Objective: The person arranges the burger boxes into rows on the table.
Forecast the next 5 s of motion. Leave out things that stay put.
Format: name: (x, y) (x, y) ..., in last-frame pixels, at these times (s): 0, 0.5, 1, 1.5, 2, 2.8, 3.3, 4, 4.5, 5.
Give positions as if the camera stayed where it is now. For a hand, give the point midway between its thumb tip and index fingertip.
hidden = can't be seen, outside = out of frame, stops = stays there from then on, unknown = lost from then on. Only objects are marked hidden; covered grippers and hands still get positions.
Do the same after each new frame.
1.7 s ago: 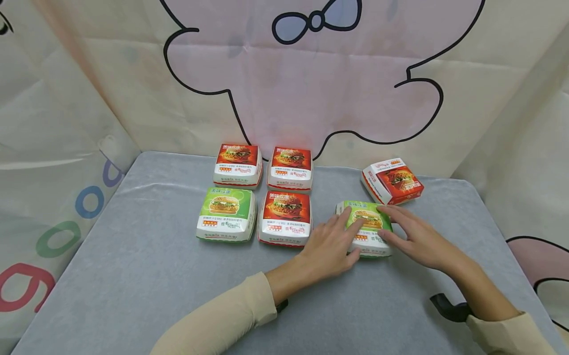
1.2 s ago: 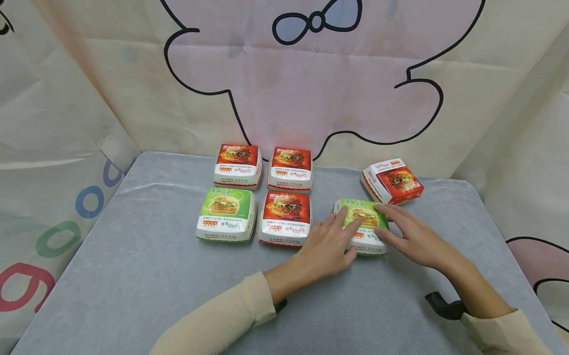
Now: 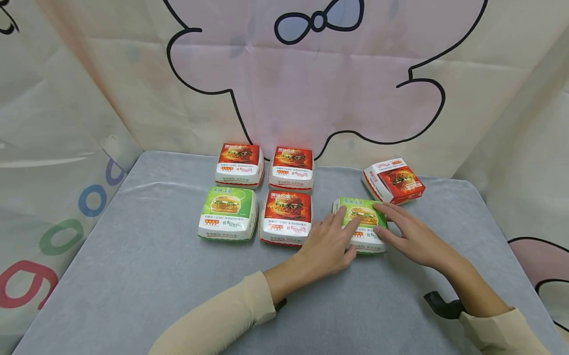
left hand: (364, 234) (363, 232) (373, 205) (368, 175) (376, 177) (375, 181) (375, 182) (383, 189) (389, 193) (391, 198)
right hand: (378, 219) (397, 199) (404, 186) (400, 184) (399, 184) (396, 187) (395, 188) (405, 179) stops

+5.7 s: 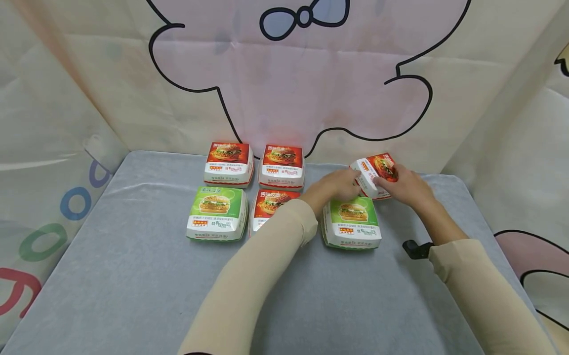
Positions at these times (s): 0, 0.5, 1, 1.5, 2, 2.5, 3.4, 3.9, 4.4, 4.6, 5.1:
red burger box: (376, 177) (376, 176) (375, 177) (374, 176) (372, 176) (366, 176) (361, 175) (360, 175) (357, 176) (354, 176) (345, 177)
left hand: (367, 180) (367, 176) (366, 178) (366, 181) (365, 186) (360, 188) (358, 186) (359, 186) (359, 180) (356, 184) (348, 189)
right hand: (390, 171) (387, 173) (383, 173) (386, 172) (384, 174) (382, 177) (378, 172) (377, 171) (372, 171) (369, 170) (361, 170)

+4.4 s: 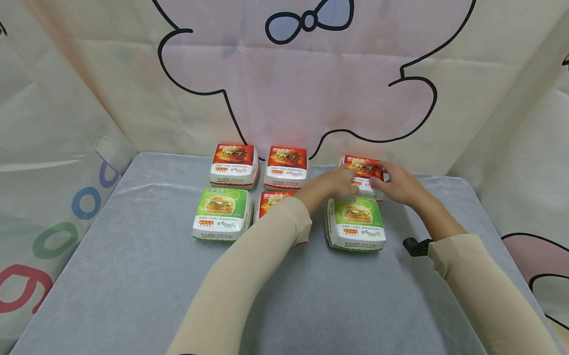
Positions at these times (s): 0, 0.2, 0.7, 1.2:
red burger box: (361, 177) (358, 178) (349, 179) (344, 178)
left hand: (363, 181) (360, 185) (352, 191) (347, 190)
right hand: (376, 172) (373, 172) (366, 172) (361, 171)

